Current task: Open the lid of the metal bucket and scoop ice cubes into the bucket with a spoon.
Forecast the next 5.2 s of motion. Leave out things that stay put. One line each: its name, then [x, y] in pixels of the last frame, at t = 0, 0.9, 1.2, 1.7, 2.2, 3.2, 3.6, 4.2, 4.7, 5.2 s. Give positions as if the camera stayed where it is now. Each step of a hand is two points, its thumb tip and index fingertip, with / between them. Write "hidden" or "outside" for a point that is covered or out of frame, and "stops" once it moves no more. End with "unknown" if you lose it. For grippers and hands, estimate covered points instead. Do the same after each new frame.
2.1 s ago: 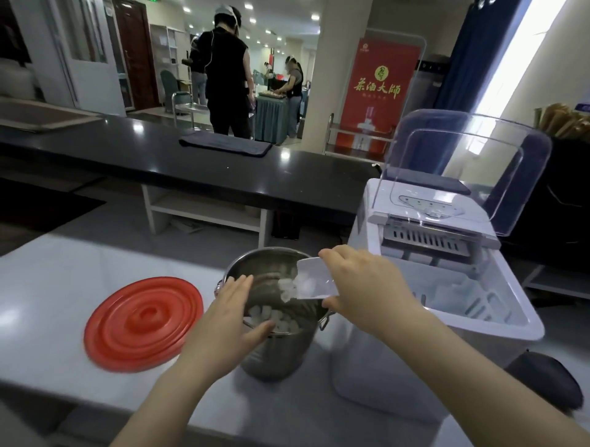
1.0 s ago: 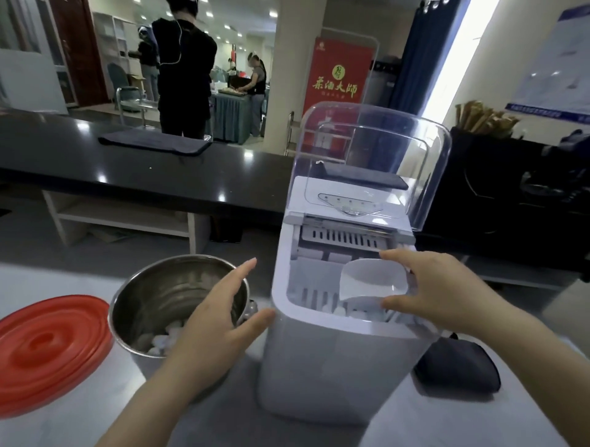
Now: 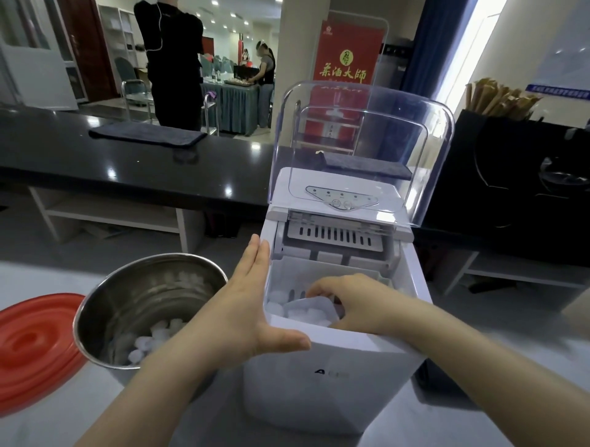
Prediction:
white plastic ice scoop: [312, 311] [334, 283] [337, 278] [280, 283] [148, 299] [160, 301] [185, 270] [332, 257] [349, 304] [307, 310]
left hand: [310, 345]/[266, 232] [313, 342]/[265, 232] [311, 338]/[264, 235] [234, 322]/[205, 240] [128, 325]/[107, 263] [142, 322]/[115, 266] [150, 323]/[142, 258] [278, 299]/[262, 241] [305, 328]/[263, 235] [303, 328]/[263, 237]
right hand: [316, 325]/[301, 291] [340, 303]/[341, 263] [342, 303]/[347, 254] [286, 316]/[298, 267] [135, 329]/[175, 270] [154, 313]/[171, 265] [177, 306]/[204, 232] [330, 273]/[350, 229] [352, 320]/[339, 272] [314, 323]/[302, 290]

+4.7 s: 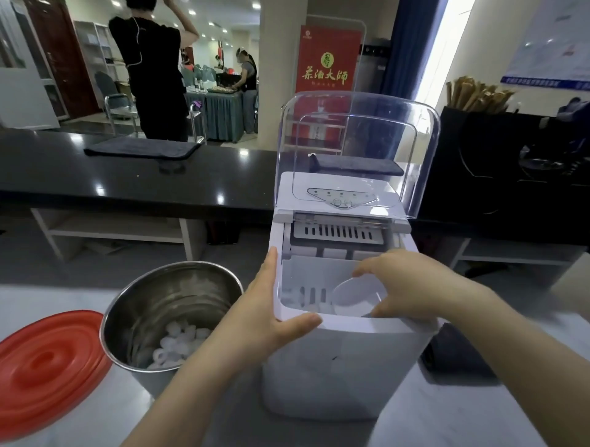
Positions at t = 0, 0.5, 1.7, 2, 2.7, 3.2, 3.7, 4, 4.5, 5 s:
white plastic ice scoop: [358, 295] [318, 304] [325, 269] [332, 270] [204, 301] [193, 307] [214, 289] [255, 267] [367, 268] [357, 297]
left hand: [322, 317]/[275, 236] [320, 318]/[274, 238] [321, 315]/[274, 240] [308, 315]/[275, 247] [159, 329]/[145, 276] [154, 338]/[140, 289] [154, 330]/[137, 285] [177, 315]/[165, 274] [266, 278]/[250, 233] [327, 325]/[276, 229]
right hand: [362, 309]/[346, 266] [327, 315]/[312, 286] [334, 287]/[335, 247] [339, 290]/[343, 247] [196, 319]/[225, 268] [196, 340]/[203, 281] [223, 328]/[223, 264] [258, 304]/[271, 242] [372, 288]/[364, 232] [380, 282]/[342, 272]

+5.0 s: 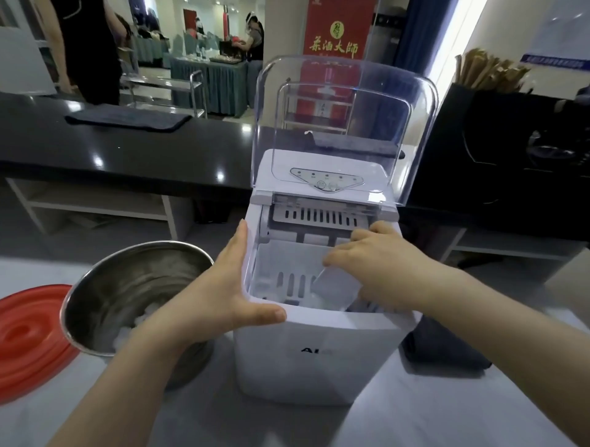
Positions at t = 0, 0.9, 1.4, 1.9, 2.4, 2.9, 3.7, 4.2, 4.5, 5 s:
white plastic ice scoop: [336, 287] [287, 286] [292, 277] [264, 272] [130, 308] [161, 292] [282, 238] [343, 264] [341, 271] [352, 294]
right hand: [360, 272]/[321, 260] [291, 301]/[291, 268] [300, 295]/[301, 264] [268, 299]/[282, 247] [111, 338]/[153, 269] [201, 327]/[172, 271] [281, 277]/[298, 207] [377, 297]/[346, 243] [362, 240]/[341, 255] [362, 268]/[323, 274]

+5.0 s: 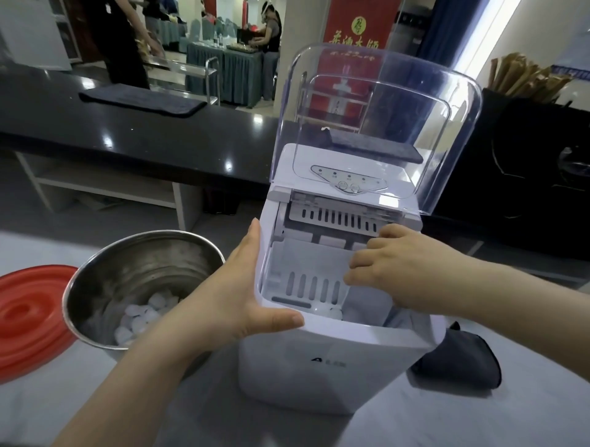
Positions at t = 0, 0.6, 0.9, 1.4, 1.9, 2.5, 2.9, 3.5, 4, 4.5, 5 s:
white plastic ice scoop: [368, 304] [359, 303] [353, 303] [332, 299] [312, 299] [300, 290] [307, 280] [192, 273] [178, 264] [293, 246] [358, 262]
left hand: [308, 324]/[260, 211] [308, 322]/[261, 212] [307, 321]/[261, 212] [308, 320]/[260, 213] [308, 321]/[261, 214] [305, 321]/[259, 215] [294, 312]/[279, 220] [140, 321]/[129, 253] [101, 334]/[98, 268] [189, 319]/[181, 254] [325, 290]/[274, 205]
right hand: [380, 277]/[338, 280] [377, 315]/[334, 286] [367, 310]/[326, 281] [338, 308]/[310, 277] [310, 308]/[304, 279] [305, 303]/[304, 271] [319, 305]/[316, 259] [182, 298]/[213, 242] [179, 285]/[185, 228] [288, 279]/[309, 220] [362, 288]/[355, 223]

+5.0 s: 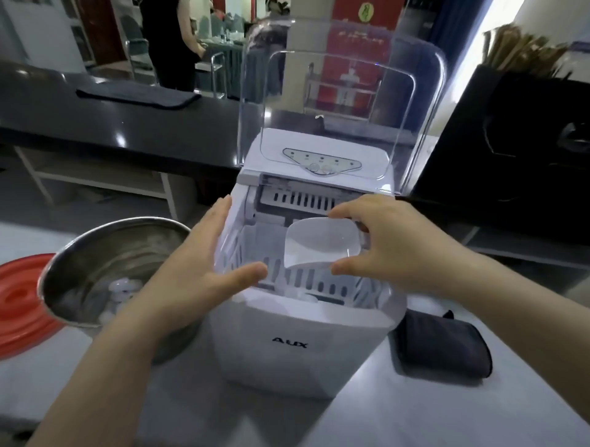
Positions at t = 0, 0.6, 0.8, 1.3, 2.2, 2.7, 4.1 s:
white plastic ice scoop: [322, 242] [327, 281] [303, 283] [267, 290] [333, 300] [317, 296] [267, 276]
left hand: [277, 268]/[235, 185] [280, 310]/[223, 187] [280, 308]/[225, 186] [277, 302]/[231, 190] [276, 308]/[223, 187] [274, 309]/[224, 187] [269, 303]/[230, 191]
right hand: [322, 268]/[321, 204] [339, 297]/[334, 266] [306, 302]/[310, 260] [284, 306]/[276, 264] [350, 276]/[316, 276] [331, 303]/[310, 269] [277, 298]/[274, 256]

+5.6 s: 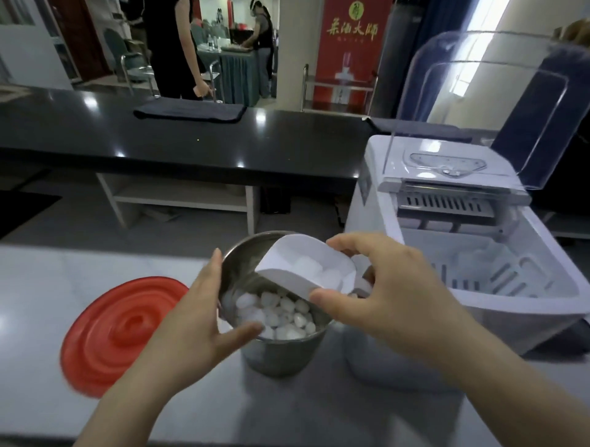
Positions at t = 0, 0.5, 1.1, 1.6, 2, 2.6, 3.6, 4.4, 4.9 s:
white plastic ice scoop: [308, 267] [316, 289] [315, 273] [438, 220] [484, 226] [384, 218] [279, 304] stops
left hand: [265, 328]/[222, 241] [247, 326]/[215, 247] [245, 305]/[220, 233] [351, 255]/[318, 182] [455, 247]/[410, 180] [358, 263]/[328, 221] [245, 306]/[228, 255] [299, 336]/[284, 247] outside
right hand: [309, 298]/[317, 246] [348, 332]/[327, 281] [325, 308]/[316, 245] [448, 251]/[468, 187] [513, 251]/[506, 197] [442, 241]/[415, 227] [287, 298]/[285, 289] [315, 311]/[322, 258] outside

